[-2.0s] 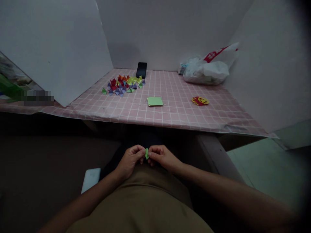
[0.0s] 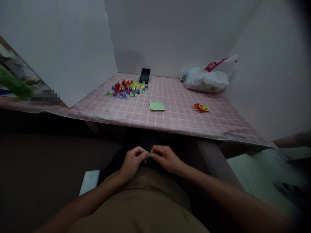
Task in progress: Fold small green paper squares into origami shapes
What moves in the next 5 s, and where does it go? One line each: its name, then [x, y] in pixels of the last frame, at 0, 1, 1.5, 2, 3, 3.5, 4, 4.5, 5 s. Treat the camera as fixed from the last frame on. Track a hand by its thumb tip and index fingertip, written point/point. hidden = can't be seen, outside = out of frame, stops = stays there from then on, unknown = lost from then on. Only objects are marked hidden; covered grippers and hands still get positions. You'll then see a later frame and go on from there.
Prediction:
right hand: [150, 155]/[153, 160] [151, 152]/[153, 157] [151, 149]/[152, 155] [150, 152]/[152, 154] [153, 152]/[152, 153] [150, 154]/[152, 155] [150, 154]/[152, 153] [150, 155]/[150, 158] [151, 156]/[151, 158]

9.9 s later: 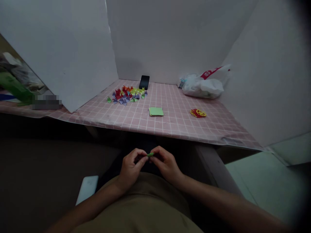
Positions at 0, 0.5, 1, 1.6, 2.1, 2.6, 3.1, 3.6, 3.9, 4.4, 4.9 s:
small green origami piece: [150, 155] [151, 155] [151, 158] [149, 157] [149, 157] [150, 155] [148, 156] [148, 161] [149, 157] [149, 149] [150, 141]
left hand: [147, 157]/[147, 157] [149, 158]/[150, 156] [151, 160]/[150, 159] [148, 158]/[148, 159] [147, 158]/[148, 160] [148, 159]/[147, 158] [147, 158]/[146, 156] [147, 160]/[146, 162] [144, 156]/[144, 149] [134, 166]/[135, 163] [150, 140]/[149, 139]
right hand: [151, 158]/[152, 157] [154, 157]/[152, 159] [155, 158]/[151, 161] [154, 159]/[151, 162] [153, 159]/[151, 162] [152, 158]/[152, 159] [152, 157]/[150, 160] [151, 159]/[150, 163] [158, 146]/[158, 150] [153, 152]/[155, 155] [151, 141]/[151, 141]

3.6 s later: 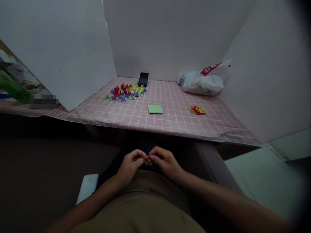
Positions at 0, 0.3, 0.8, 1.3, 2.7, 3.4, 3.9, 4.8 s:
small green origami piece: [148, 159] [148, 154] [148, 147] [149, 139] [155, 130] stops
left hand: [146, 158]/[145, 159] [143, 153]/[143, 147] [134, 163]/[135, 161] [149, 138]/[148, 137] [155, 130]/[154, 130] stops
right hand: [150, 157]/[149, 160] [157, 143]/[157, 147] [153, 149]/[154, 153] [150, 139]/[150, 139] [160, 134]/[158, 136] stops

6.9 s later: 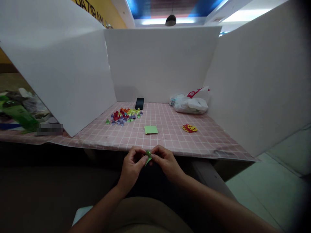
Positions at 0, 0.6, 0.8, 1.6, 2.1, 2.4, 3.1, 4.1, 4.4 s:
small green origami piece: [149, 157] [149, 158] [148, 157] [148, 155] [148, 155] [148, 155] [147, 154] [128, 124] [128, 124]
left hand: [147, 157]/[146, 154] [148, 158]/[147, 157] [148, 158]/[148, 157] [144, 158]/[148, 158] [144, 158]/[148, 158] [145, 157]/[147, 158] [146, 155]/[147, 153] [127, 124]/[128, 124] [128, 108]/[128, 106]
right hand: [149, 155]/[152, 157] [149, 156]/[152, 157] [149, 156]/[152, 157] [152, 156]/[151, 158] [150, 157]/[151, 157] [150, 155]/[151, 157] [149, 156]/[149, 155] [156, 124]/[155, 125] [156, 117]/[155, 118]

